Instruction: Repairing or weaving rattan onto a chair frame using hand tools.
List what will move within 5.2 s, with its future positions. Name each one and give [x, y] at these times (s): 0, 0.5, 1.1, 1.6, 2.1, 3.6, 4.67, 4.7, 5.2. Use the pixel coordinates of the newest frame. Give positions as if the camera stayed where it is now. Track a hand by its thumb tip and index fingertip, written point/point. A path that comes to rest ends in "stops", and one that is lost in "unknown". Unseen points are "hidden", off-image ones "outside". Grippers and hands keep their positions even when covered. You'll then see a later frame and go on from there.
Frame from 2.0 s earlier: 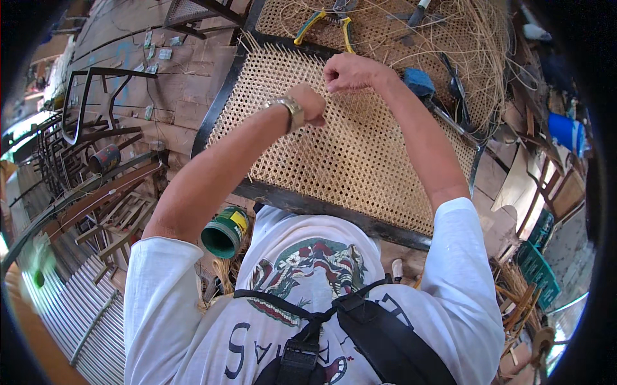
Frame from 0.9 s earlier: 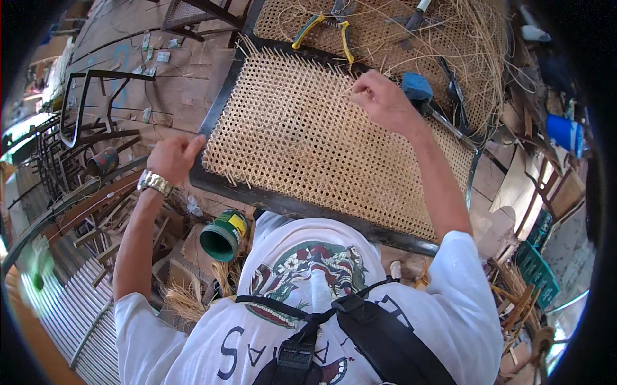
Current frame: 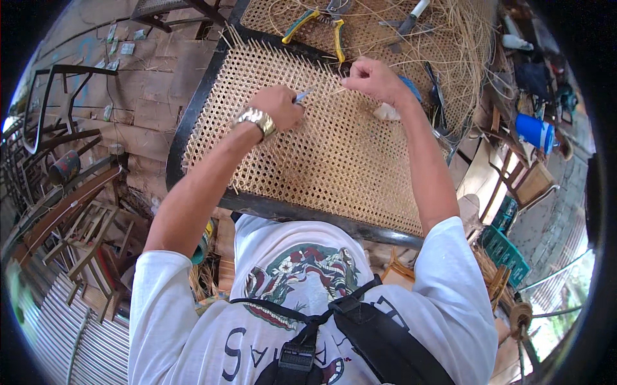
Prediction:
small metal blade tool: [300, 97] [225, 138] [126, 184] [204, 134] [291, 97] [274, 128] [276, 123] [275, 123] [274, 129]
thin rattan strand: [328, 94] [288, 115] [196, 132] [342, 93] [316, 81] [296, 104] [299, 105] [299, 105] [275, 100]
left hand: [297, 108]/[286, 118] [243, 140]/[224, 153] [145, 170]/[141, 187] [344, 141]/[336, 142] [296, 106]/[294, 108] [297, 107]/[293, 125] [297, 110]/[294, 122] [299, 110]/[294, 123] [271, 126]/[243, 134]
right hand: [344, 83]/[359, 84] [333, 96]/[336, 90] [270, 97]/[264, 97] [364, 49]/[361, 43] [328, 75]/[326, 72] [305, 103]/[303, 97] [308, 101]/[307, 96] [308, 101]/[307, 96] [289, 85]/[290, 83]

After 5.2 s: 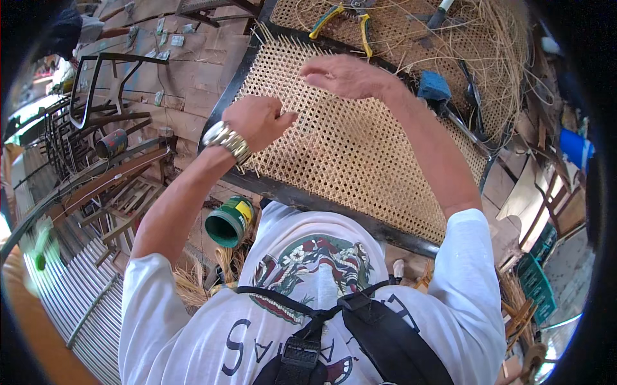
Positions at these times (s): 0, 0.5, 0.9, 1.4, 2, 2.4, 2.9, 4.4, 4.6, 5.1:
small metal blade tool: [303, 120] [302, 126] [302, 117] [304, 118] [291, 125] [283, 130] [294, 119] [210, 123] [292, 101] [312, 98]
thin rattan strand: [301, 91] [326, 98] [330, 96] [325, 100] [281, 100] [315, 97] [320, 97] [282, 93] [323, 83] [336, 88]
left hand: [295, 116]/[270, 123] [311, 112]/[301, 120] [319, 109]/[310, 119] [325, 102]/[314, 120] [274, 112]/[255, 124] [297, 110]/[290, 120] [312, 109]/[302, 120] [234, 120]/[215, 137] [304, 113]/[278, 120] [316, 111]/[298, 117]
right hand: [314, 78]/[318, 76] [332, 92]/[337, 88] [337, 86]/[342, 83] [331, 99]/[331, 93] [290, 97]/[296, 100] [321, 91]/[325, 89] [330, 90]/[335, 86] [339, 77]/[349, 76] [332, 65]/[337, 72] [350, 84]/[370, 83]

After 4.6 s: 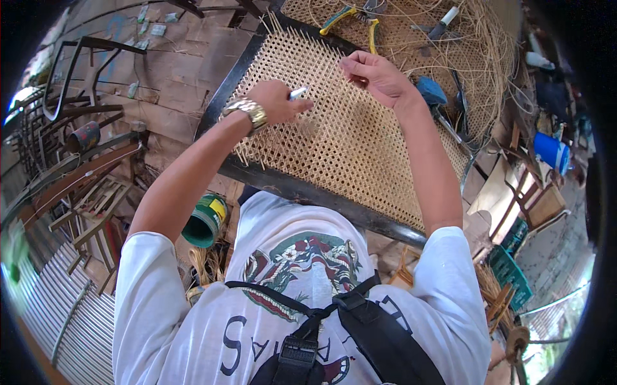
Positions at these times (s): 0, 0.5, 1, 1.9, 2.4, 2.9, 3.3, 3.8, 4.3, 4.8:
small metal blade tool: [297, 93] [317, 92] [280, 114] [190, 158] [186, 158] [181, 128] [263, 134] [289, 122] [277, 117] [291, 123]
thin rattan strand: [333, 79] [343, 85] [317, 102] [270, 121] [270, 118] [243, 94] [336, 87] [327, 96] [351, 56] [320, 96]
left hand: [310, 106]/[279, 112] [320, 106]/[299, 111] [283, 119]/[267, 123] [207, 150]/[194, 165] [203, 152]/[192, 166] [187, 129]/[182, 146] [274, 113]/[275, 121] [302, 110]/[293, 121] [286, 109]/[276, 120] [301, 111]/[294, 123]
right hand: [344, 63]/[347, 70] [358, 83]/[377, 84] [347, 95]/[350, 90] [341, 106]/[339, 95] [332, 91]/[337, 87] [305, 74]/[300, 76] [344, 85]/[343, 87] [342, 89]/[341, 87] [396, 7]/[390, 7] [330, 88]/[333, 86]

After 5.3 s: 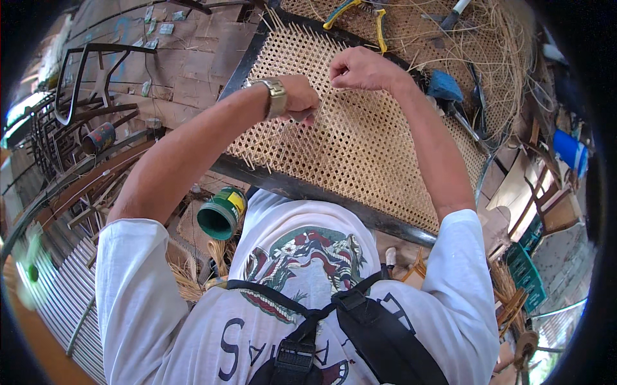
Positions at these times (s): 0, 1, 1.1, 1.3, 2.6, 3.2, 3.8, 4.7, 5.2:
small metal blade tool: [302, 115] [281, 90] [284, 91] [291, 128] hidden [275, 134] [292, 128] [283, 124] [281, 108]
thin rattan strand: [328, 91] [292, 88] [295, 87] [319, 96] [285, 109] [308, 97] [310, 101] [310, 98] [247, 124]
left hand: [319, 111]/[303, 119] [280, 96]/[260, 109] [282, 96]/[266, 110] [302, 115]/[296, 125] [256, 119]/[232, 126] [290, 116]/[281, 126] [304, 111]/[289, 128] [304, 105]/[286, 123] [187, 153]/[173, 162]
right hand: [338, 85]/[341, 81] [301, 89]/[301, 92] [306, 86]/[307, 88] [324, 92]/[327, 87] [327, 99]/[323, 92] [313, 92]/[317, 87] [318, 92]/[322, 90] [315, 104]/[316, 99] [330, 102]/[327, 93]

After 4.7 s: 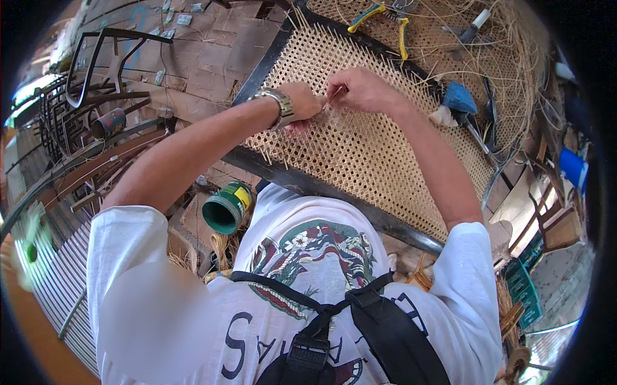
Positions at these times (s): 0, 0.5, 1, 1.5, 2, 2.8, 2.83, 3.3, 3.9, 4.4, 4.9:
small metal blade tool: [301, 122] [300, 106] [300, 88] [332, 101] [256, 130] [204, 160] [205, 160] [206, 159] [209, 161] [209, 159] [210, 149]
thin rattan strand: [330, 98] [267, 119] [353, 98] [353, 97] [305, 113] [274, 136] [274, 137] [274, 139] [278, 139] [277, 137] [280, 126]
left hand: [324, 105]/[304, 121] [204, 143]/[187, 150] [313, 101]/[287, 106] [333, 113]/[310, 110] [269, 129]/[253, 137] [219, 156]/[204, 165] [219, 157]/[205, 166] [218, 158]/[211, 169] [221, 158]/[210, 173] [223, 156]/[210, 171] [222, 148]/[215, 157]
right hand: [334, 105]/[335, 100] [350, 104]/[347, 95] [358, 101]/[370, 102] [347, 103]/[354, 99] [352, 107]/[354, 102] [362, 135]/[372, 109] [369, 128]/[381, 103] [374, 121]/[388, 96] [376, 121]/[390, 97] [319, 161]/[320, 137] [398, 133]/[411, 120]

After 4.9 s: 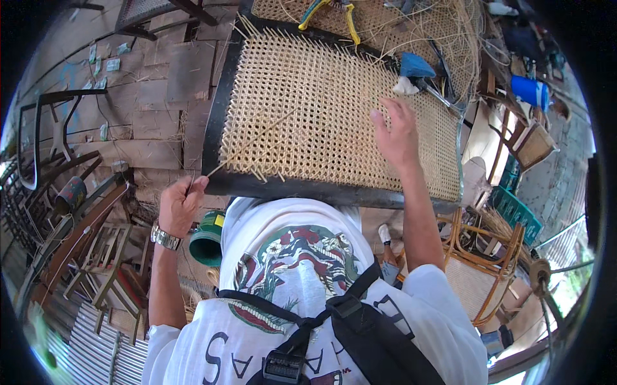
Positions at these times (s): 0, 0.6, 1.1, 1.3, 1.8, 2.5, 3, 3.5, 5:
small metal blade tool: [189, 188] [177, 168] [260, 154] [265, 146] [265, 132] [263, 124] [248, 141] [230, 161] hidden
thin rattan strand: [253, 141] [235, 122] [300, 94] [294, 101] [288, 99] [282, 99] [219, 146] [278, 93] [271, 118]
left hand: [202, 182]/[196, 194] [186, 174]/[185, 176] [265, 139]/[263, 147] [272, 128]/[266, 138] [283, 122]/[279, 134] [291, 107]/[263, 126] [185, 175]/[166, 188] [236, 144]/[234, 157] [249, 132]/[224, 144]
right hand: [370, 114]/[378, 98] [297, 79]/[285, 83] [307, 88]/[305, 88] [304, 92]/[305, 90] [297, 90]/[295, 86] [280, 95]/[291, 92] [300, 99]/[298, 96] [287, 90]/[285, 92] [291, 105]/[291, 100]

